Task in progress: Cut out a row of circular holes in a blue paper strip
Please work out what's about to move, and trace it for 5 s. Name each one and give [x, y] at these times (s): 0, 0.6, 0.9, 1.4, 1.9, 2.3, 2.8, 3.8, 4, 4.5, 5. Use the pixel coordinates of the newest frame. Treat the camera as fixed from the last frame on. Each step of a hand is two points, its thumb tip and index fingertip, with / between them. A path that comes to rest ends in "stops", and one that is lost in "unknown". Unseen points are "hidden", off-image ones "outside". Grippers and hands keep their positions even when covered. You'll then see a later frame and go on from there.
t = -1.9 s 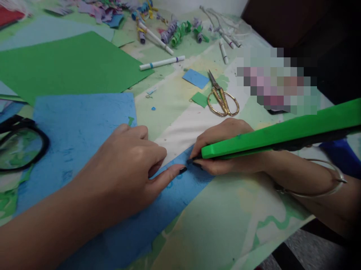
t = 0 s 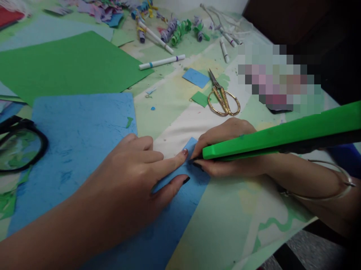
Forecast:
blue paper strip with holes: [175, 210] [175, 210] [178, 211] [184, 195] [185, 195] [180, 202] [169, 187] [185, 219] [184, 219] [197, 244] [193, 237]
green utility knife: [288, 136] [289, 137] [314, 93] [282, 132] [262, 132] [288, 150] [301, 138] hidden hidden hidden hidden
left hand: [181, 174]/[187, 161] [181, 174]/[188, 159] [191, 182]/[178, 152] [199, 197]/[185, 154] [194, 194]/[188, 139] [187, 198]/[184, 141] [189, 135]/[176, 116] [190, 160]/[195, 142] [190, 164]/[195, 147] unknown
right hand: [196, 162]/[193, 162] [198, 162]/[194, 162] [209, 126]/[212, 131] [209, 107]/[197, 98] [212, 99]/[213, 106] [214, 142]/[220, 125] [216, 125]/[205, 133] [209, 167]/[211, 172] [207, 171]/[213, 173] unknown

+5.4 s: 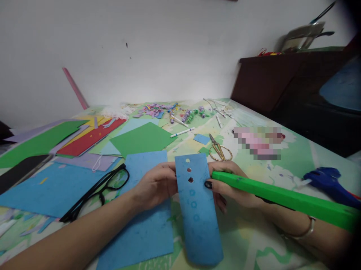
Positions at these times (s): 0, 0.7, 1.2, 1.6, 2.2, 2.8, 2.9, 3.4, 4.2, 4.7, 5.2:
blue paper strip with holes: [197, 208] [198, 209] [198, 210] [196, 207] [192, 201] [191, 189] [195, 178] [188, 164] [181, 150] [172, 142] [166, 139]
green utility knife: [278, 196] [277, 195] [275, 192] [276, 196] [274, 201] [270, 207] [251, 208] [230, 208] [209, 193] stops
gold-handled scissors: [218, 149] [218, 149] [218, 149] [218, 149] [218, 149] [218, 149] [218, 149] [218, 149] [216, 147] [227, 149] [209, 178]
left hand: [183, 175]/[195, 172] [194, 184]/[202, 182] [194, 182]/[199, 178] [194, 178]/[200, 174] [194, 178]/[200, 172] [188, 169]/[191, 165] [177, 159]/[179, 162] [189, 176]/[194, 169] [184, 165]/[182, 165] [179, 160]/[174, 163] [175, 161]/[169, 164]
right hand: [203, 183]/[211, 190] [203, 187]/[210, 191] [205, 187]/[211, 190] [204, 182]/[212, 189] [204, 180]/[210, 188] [204, 177]/[205, 183] [210, 172]/[206, 178] [210, 178]/[198, 167] [216, 152]/[218, 148] [227, 154]/[228, 148] [203, 191]/[209, 179]

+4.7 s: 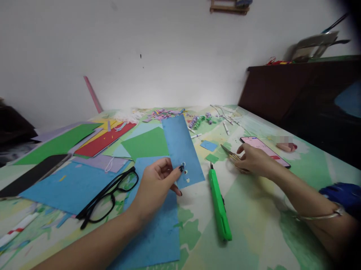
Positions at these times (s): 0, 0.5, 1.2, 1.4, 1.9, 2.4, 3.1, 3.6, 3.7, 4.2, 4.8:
blue paper strip with holes: [182, 149] [175, 146] [178, 148] [179, 149] [180, 148] [181, 149] [178, 150] [177, 145] [183, 149] [210, 164] [210, 165]
gold-handled scissors: [235, 157] [218, 187] [217, 186] [218, 185] [219, 184] [219, 183] [219, 181] [222, 181] [223, 182] [215, 186] [215, 184]
left hand: [188, 167]/[182, 169] [184, 168]/[177, 170] [189, 173]/[180, 178] [190, 173]/[182, 178] [190, 174]/[183, 178] [191, 173]/[184, 176] [189, 170]/[182, 172] [186, 171]/[182, 175] [190, 176]/[184, 181] [203, 188]/[208, 191] [202, 191]/[206, 198]
right hand: [234, 163]/[236, 156] [211, 199]/[216, 188] [209, 195]/[215, 185] [210, 195]/[215, 183] [211, 192]/[216, 179] [212, 192]/[216, 178] [212, 192]/[216, 175] [211, 188]/[220, 185] [210, 186]/[217, 188] [209, 193]/[209, 192] [214, 189]/[212, 188]

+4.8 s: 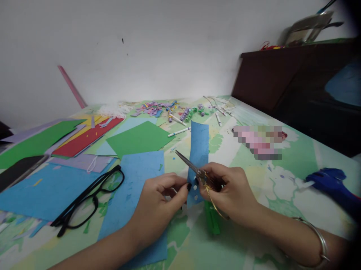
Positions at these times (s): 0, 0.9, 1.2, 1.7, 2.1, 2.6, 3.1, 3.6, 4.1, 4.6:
blue paper strip with holes: [199, 159] [184, 177] [184, 180] [186, 186] [187, 187] [186, 186] [186, 184] [185, 189] [184, 191] [187, 188]
gold-handled scissors: [203, 178] [233, 147] [223, 154] [215, 173] [215, 174] [216, 173] [217, 173] [215, 175] stops
left hand: [188, 188]/[193, 194] [172, 165]/[167, 156] [169, 167]/[167, 156] [175, 173]/[174, 153] [176, 175]/[177, 154] [173, 172]/[171, 148] [162, 158]/[171, 155] [178, 175]/[175, 157] [176, 175]/[170, 164] [181, 174]/[188, 170]
right hand: [202, 184]/[200, 183] [217, 150]/[223, 150] [208, 160]/[211, 157] [195, 184]/[203, 176] [195, 188]/[203, 178] [196, 184]/[203, 177] [197, 188]/[203, 177] [197, 199]/[202, 181] [196, 201]/[202, 183] [196, 197]/[205, 182]

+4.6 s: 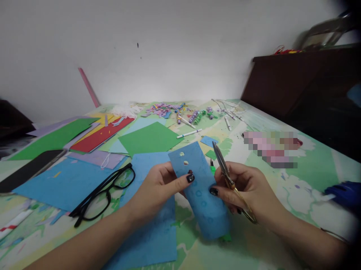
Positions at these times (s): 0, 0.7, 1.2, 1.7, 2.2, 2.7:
blue paper strip with holes: [200, 191] [200, 191] [188, 189] [191, 193] [195, 195] [198, 188]
green utility knife: [226, 237] [226, 237] [226, 237] [226, 237] [230, 188] [246, 160]
gold-handled scissors: [230, 181] [230, 181] [234, 156] hidden hidden hidden
left hand: [195, 176]/[201, 173] [194, 176]/[193, 166] [186, 166]/[184, 166] [181, 185]/[179, 163] [185, 230]/[196, 193] [218, 243]/[209, 203]
right hand: [210, 201]/[218, 186] [208, 195]/[216, 184] [230, 161]/[229, 158] [235, 167]/[216, 158] [226, 164]/[217, 161] [221, 155]/[218, 155]

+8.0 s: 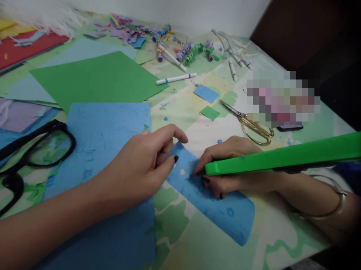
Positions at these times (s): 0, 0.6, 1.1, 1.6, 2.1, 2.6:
blue paper strip with holes: [206, 195] [206, 195] [205, 195] [200, 182] stops
green utility knife: [285, 157] [279, 158] [284, 158] [288, 171] [281, 161] [276, 160]
left hand: [172, 154]/[186, 145] [172, 156]/[188, 163] [172, 156]/[188, 162] [166, 165]/[181, 168] [182, 160]/[188, 162] [178, 160]/[185, 162]
right hand: [208, 185]/[196, 180] [209, 184]/[197, 179] [208, 181]/[199, 178] [201, 186]/[199, 185] [197, 179]/[198, 183] [197, 179]/[197, 181]

